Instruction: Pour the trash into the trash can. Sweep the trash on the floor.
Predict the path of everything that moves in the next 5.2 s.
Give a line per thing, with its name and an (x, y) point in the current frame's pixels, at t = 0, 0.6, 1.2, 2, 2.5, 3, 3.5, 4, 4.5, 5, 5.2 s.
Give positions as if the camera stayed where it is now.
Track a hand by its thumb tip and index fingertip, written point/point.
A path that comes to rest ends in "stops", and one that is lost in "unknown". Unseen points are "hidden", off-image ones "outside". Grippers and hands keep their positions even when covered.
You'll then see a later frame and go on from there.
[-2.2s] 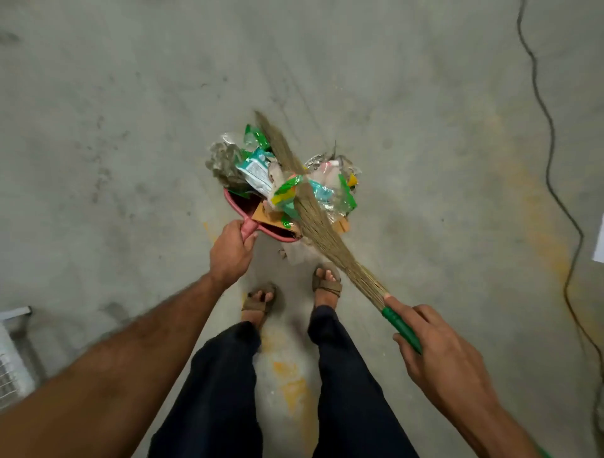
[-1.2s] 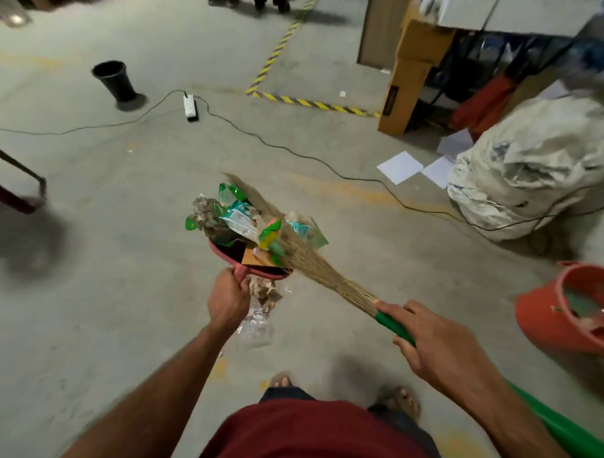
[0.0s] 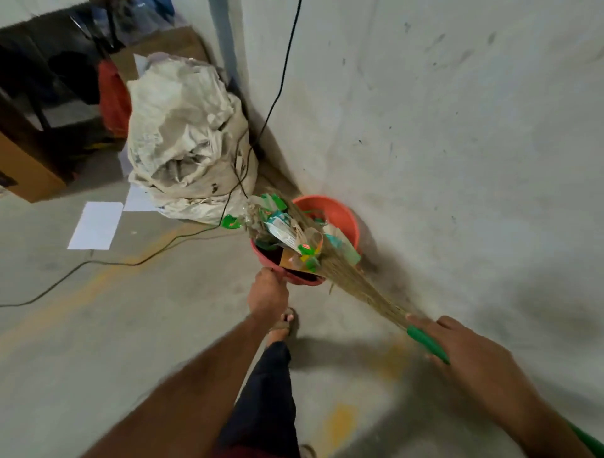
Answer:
pink dustpan: (283, 264) (301, 220) (299, 200) (298, 209) (308, 210) (302, 218) (240, 273) outside outside outside outside
straw broom with green handle: (368, 293) (348, 240) (368, 233) (352, 237) (363, 238) (396, 245) (323, 257) (267, 416) outside outside outside
bunch of green wrappers and cardboard trash: (285, 232) (312, 230) (319, 229) (317, 235) (317, 235) (317, 235) (317, 235) (317, 235) (317, 235) hidden hidden
left hand: (282, 275)/(278, 278) (306, 230)/(304, 230) (303, 222)/(301, 218) (288, 223)/(288, 219) (295, 225)/(296, 217) (287, 236)/(287, 233) (236, 307)/(232, 303) outside outside outside outside
right hand: (428, 348)/(403, 309) (364, 253)/(355, 243) (385, 264)/(385, 242) (369, 261)/(363, 247) (380, 272)/(381, 255) (421, 293)/(423, 276) (373, 289)/(379, 282) (331, 413)/(336, 389) outside outside outside

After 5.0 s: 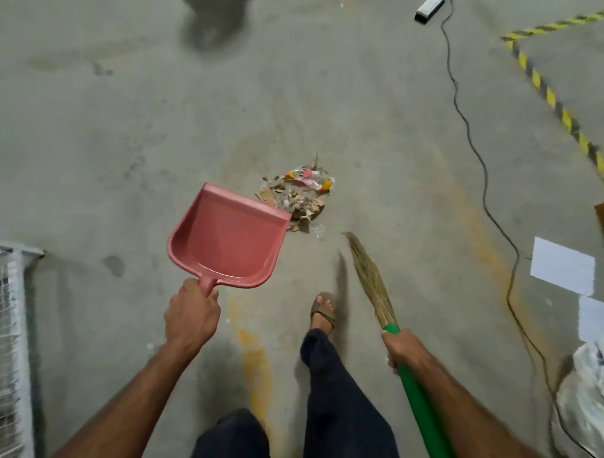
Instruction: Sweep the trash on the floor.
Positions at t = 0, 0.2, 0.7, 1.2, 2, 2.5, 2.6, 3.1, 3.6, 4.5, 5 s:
pink dustpan: (229, 238) (255, 218) (236, 211) (245, 204) (224, 223) (223, 237) (223, 240) (208, 259) (216, 266) (227, 253) (234, 248)
straw broom with green handle: (379, 297) (358, 263) (363, 250) (351, 185) (305, 176) (313, 194) (308, 191) (264, 230) (304, 234) (289, 238) (313, 218)
pile of cardboard scraps and clear plastic: (298, 196) (298, 196) (298, 196) (298, 196) (284, 199) (282, 196) (281, 195) (287, 198) (287, 198) (287, 198) (291, 189)
left hand: (212, 292)/(199, 296) (246, 260)/(236, 265) (238, 246)/(231, 252) (239, 234)/(232, 236) (226, 255)/(218, 257) (226, 269)/(219, 272) (226, 272)/(218, 275) (211, 291)/(204, 292) (220, 300)/(212, 301) (226, 284)/(219, 287) (233, 280)/(228, 281)
right hand: (384, 333)/(393, 346) (365, 287)/(371, 295) (377, 294)/(384, 290) (356, 205)/(365, 195) (329, 200)/(327, 182) (336, 219)/(335, 201) (329, 219)/(329, 201) (281, 241)/(288, 242) (329, 258)/(333, 258) (314, 250)/(318, 244) (332, 242)/(334, 239)

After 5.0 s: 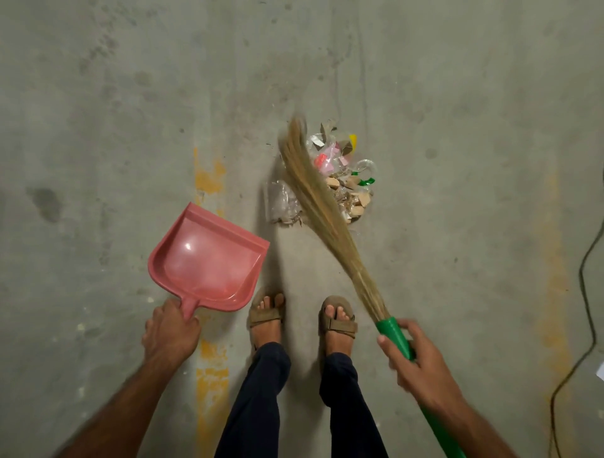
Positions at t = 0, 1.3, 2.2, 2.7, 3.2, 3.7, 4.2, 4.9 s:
pink dustpan: (209, 260) (251, 207) (298, 201) (306, 218) (298, 239) (294, 234) (314, 241) (340, 232)
straw broom with green handle: (357, 270) (410, 228) (371, 269) (386, 304) (393, 319) (408, 343) (471, 286) (421, 314)
pile of cardboard scraps and clear plastic: (328, 179) (327, 183) (334, 188) (344, 207) (346, 227) (354, 229) (349, 227) (357, 224)
left hand: (192, 321)/(183, 318) (220, 223)/(214, 216) (276, 217)/(270, 208) (289, 246)/(281, 237) (285, 268)/(275, 262) (277, 260)/(272, 251) (291, 260)/(287, 252) (317, 254)/(316, 252)
right hand: (379, 339)/(385, 330) (426, 267)/(432, 249) (395, 315)/(400, 285) (415, 369)/(421, 330) (419, 404)/(422, 358) (438, 430)/(439, 393) (475, 337)/(487, 308) (446, 379)/(448, 339)

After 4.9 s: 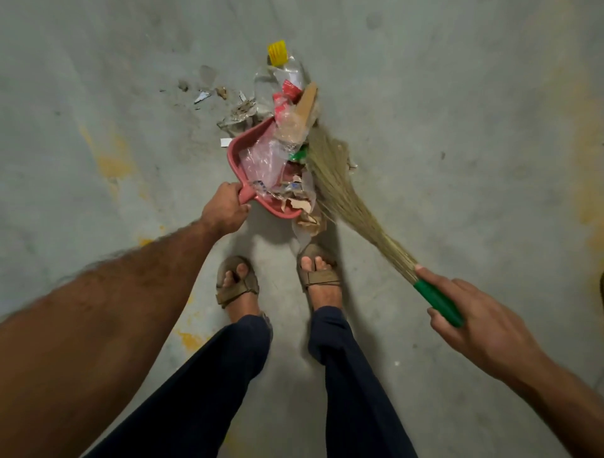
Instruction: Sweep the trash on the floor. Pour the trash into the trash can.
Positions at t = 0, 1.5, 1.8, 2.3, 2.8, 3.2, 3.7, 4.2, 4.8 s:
pink dustpan: (266, 170) (49, 268) hidden hidden hidden hidden outside outside outside
straw broom with green handle: (382, 241) hidden hidden hidden hidden hidden outside outside outside
pile of cardboard scraps and clear plastic: (281, 151) (216, 131) (190, 168) hidden outside outside outside outside outside
left hand: (246, 207)/(244, 205) outside unknown

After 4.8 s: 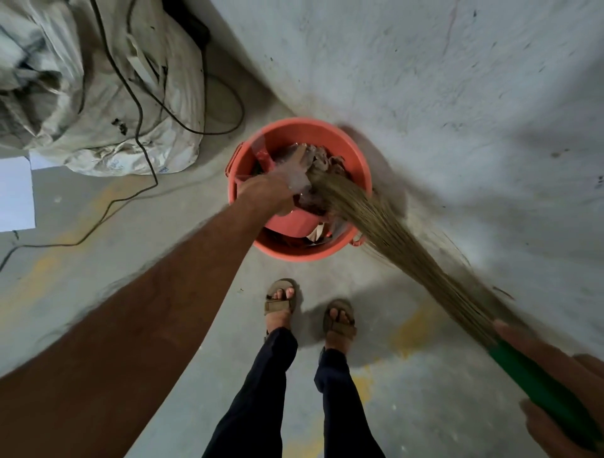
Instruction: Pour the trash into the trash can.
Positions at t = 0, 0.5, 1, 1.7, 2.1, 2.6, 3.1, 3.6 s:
pink dustpan: (285, 213) (277, 227) hidden hidden hidden hidden (85, 268) (100, 237)
straw broom with green handle: (369, 249) (379, 259) hidden hidden hidden hidden (171, 304) (185, 267)

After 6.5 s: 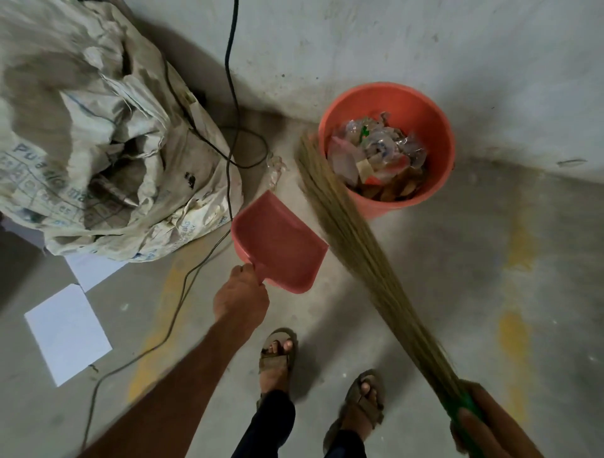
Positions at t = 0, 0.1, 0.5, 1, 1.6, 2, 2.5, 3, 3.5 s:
pink dustpan: hidden hidden (257, 266) (252, 281) (278, 296) (288, 288) (304, 293) (371, 172) (372, 149)
straw broom with green handle: hidden hidden (297, 217) (350, 300) (393, 297) (389, 331) (412, 388) (572, 325) (574, 313)
small crumpled clear plastic scrap: (275, 172) (271, 175) (261, 186) (297, 265) (311, 261) (297, 288) (287, 302) (349, 186) hidden

